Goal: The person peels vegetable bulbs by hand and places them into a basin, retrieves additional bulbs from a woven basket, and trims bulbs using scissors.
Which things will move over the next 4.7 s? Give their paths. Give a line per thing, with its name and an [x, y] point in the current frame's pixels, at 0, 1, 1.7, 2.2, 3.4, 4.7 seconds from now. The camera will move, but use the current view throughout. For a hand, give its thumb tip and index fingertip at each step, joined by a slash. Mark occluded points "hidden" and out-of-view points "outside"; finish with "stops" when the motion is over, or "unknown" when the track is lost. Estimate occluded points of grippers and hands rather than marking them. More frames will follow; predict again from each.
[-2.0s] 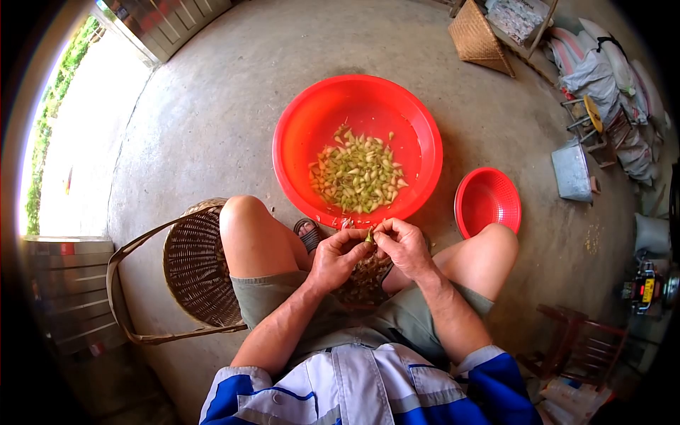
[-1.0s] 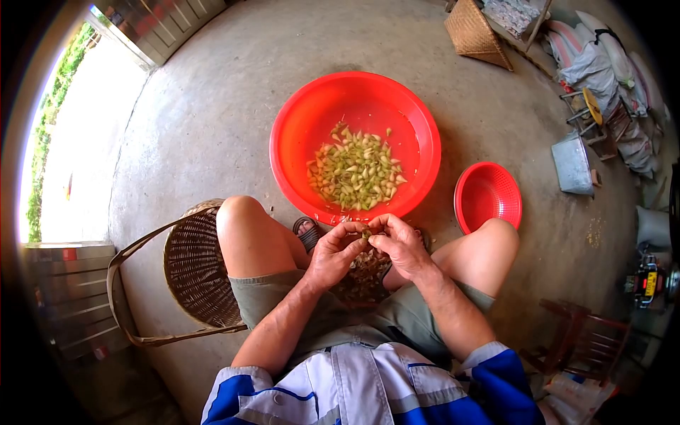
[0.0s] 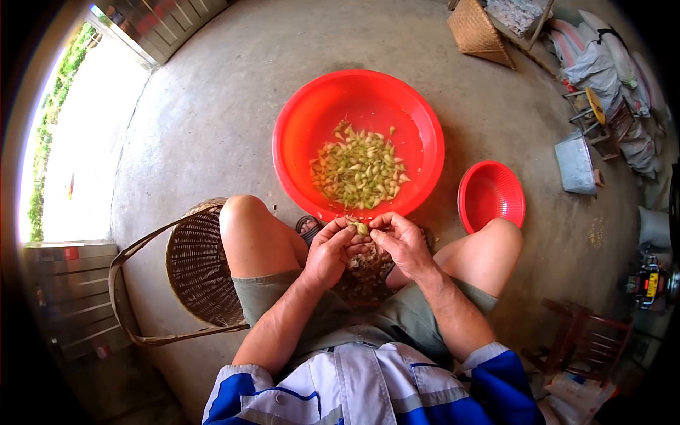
small pale green bulb: [361, 228] [363, 229] [364, 232] [373, 249] hidden [365, 281]
left hand: [348, 228]/[355, 223] [353, 226]/[358, 225] [359, 231]/[362, 228] [371, 255]/[372, 244] [361, 325]/[360, 322] [362, 289]/[364, 277]
right hand: [374, 233]/[374, 226] [373, 233]/[375, 230] [377, 236]/[383, 236] [383, 252]/[383, 245] [369, 307]/[375, 306] [369, 284]/[369, 280]

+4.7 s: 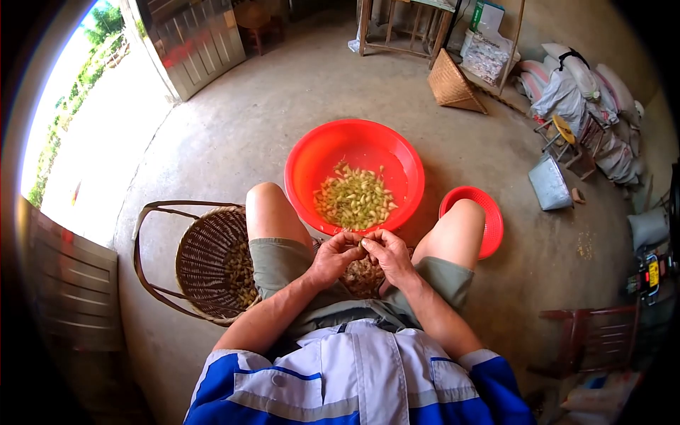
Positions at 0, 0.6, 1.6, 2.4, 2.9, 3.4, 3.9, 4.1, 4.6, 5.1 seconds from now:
small pale green bulb: [362, 242] [357, 241] [356, 241] [356, 239] [357, 236] [352, 234] [348, 233] [347, 232] hidden hidden
left hand: [361, 250]/[362, 240] [358, 248]/[357, 237] [357, 249]/[355, 236] [355, 249]/[355, 235] [355, 245]/[354, 233] [345, 236]/[351, 230] [339, 232]/[346, 227] [336, 228]/[341, 229] [329, 218]/[328, 221] [255, 189]/[249, 176]
right hand: [365, 242]/[366, 241] [360, 241]/[362, 238] [360, 241]/[361, 238] [362, 242]/[361, 236] [361, 243]/[360, 237] [363, 239]/[364, 238] [364, 240]/[365, 237] [362, 243]/[364, 239] [362, 257]/[355, 256] [347, 279]/[342, 276]

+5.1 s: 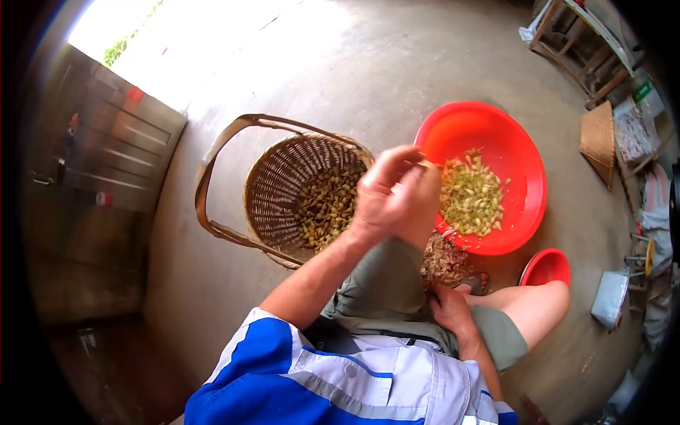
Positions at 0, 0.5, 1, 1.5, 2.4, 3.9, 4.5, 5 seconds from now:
small green bulb with dry stem: hidden hidden hidden hidden [489, 233] [489, 254] [487, 252] [488, 247]
left hand: [416, 172]/[416, 150] [347, 219]/[344, 218] [357, 215]/[354, 211] [364, 209]/[361, 201] [484, 239]/[486, 224] [483, 263]/[487, 250] [484, 260]/[484, 247] [487, 252]/[484, 244]
right hand: [433, 298]/[431, 291] [425, 296]/[423, 284] [425, 289]/[423, 282] [425, 282]/[421, 278] [512, 254]/[507, 246] [495, 260]/[497, 251] [494, 254]/[492, 254] [495, 252]/[495, 256]

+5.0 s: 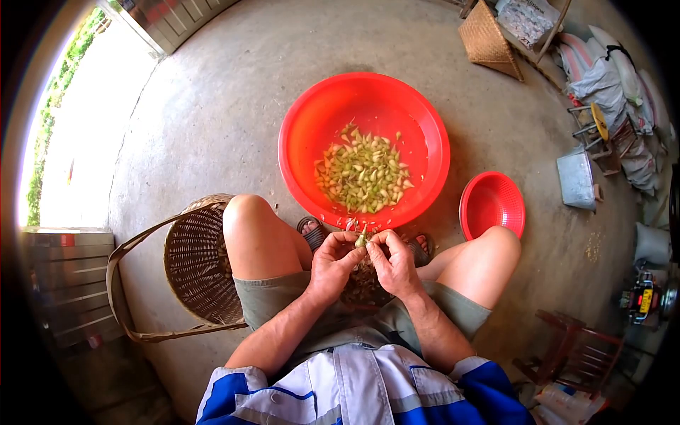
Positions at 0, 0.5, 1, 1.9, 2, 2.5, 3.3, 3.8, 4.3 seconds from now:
left hand: [361, 246]/[356, 239] [355, 241]/[357, 235] [346, 235]/[352, 224] [350, 237]/[354, 227] [347, 236]/[352, 226] [348, 239]/[354, 233] [368, 252]/[367, 242] stops
right hand: [371, 243]/[374, 245] [372, 252]/[377, 250] [375, 247]/[381, 242] [378, 244]/[384, 244] [376, 246]/[380, 246] [360, 269]/[358, 261] [376, 247]/[380, 246] stops

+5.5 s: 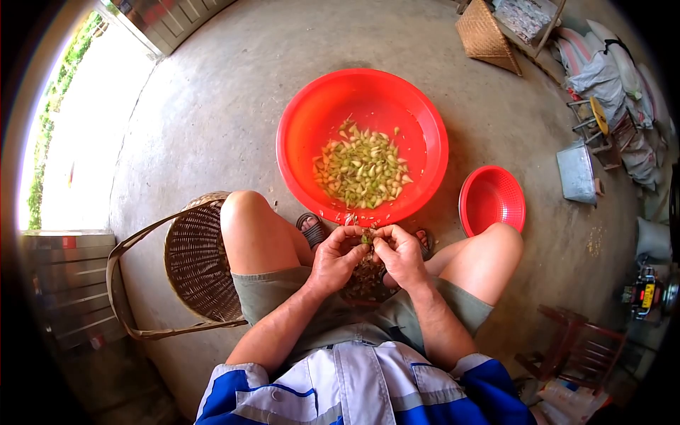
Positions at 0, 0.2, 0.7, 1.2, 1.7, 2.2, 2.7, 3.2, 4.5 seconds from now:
left hand: [365, 248]/[364, 234] [364, 247]/[363, 234] [360, 241]/[360, 231] [363, 242]/[363, 232] [347, 233]/[354, 227] [351, 235]/[355, 227] [360, 239]/[363, 230] [368, 245]/[366, 229] [367, 247]/[366, 235]

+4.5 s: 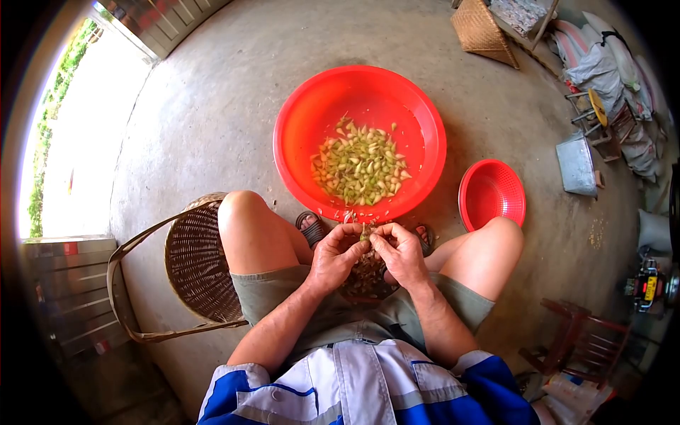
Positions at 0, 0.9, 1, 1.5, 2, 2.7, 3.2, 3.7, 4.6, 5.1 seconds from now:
left hand: [365, 244]/[364, 232] [362, 240]/[361, 231] [355, 235]/[356, 225] [357, 238]/[360, 227] [362, 243]/[365, 232] [357, 237]/[359, 229] [352, 232]/[352, 223] [361, 241]/[360, 232] [344, 232]/[354, 221] [357, 240]/[361, 235]

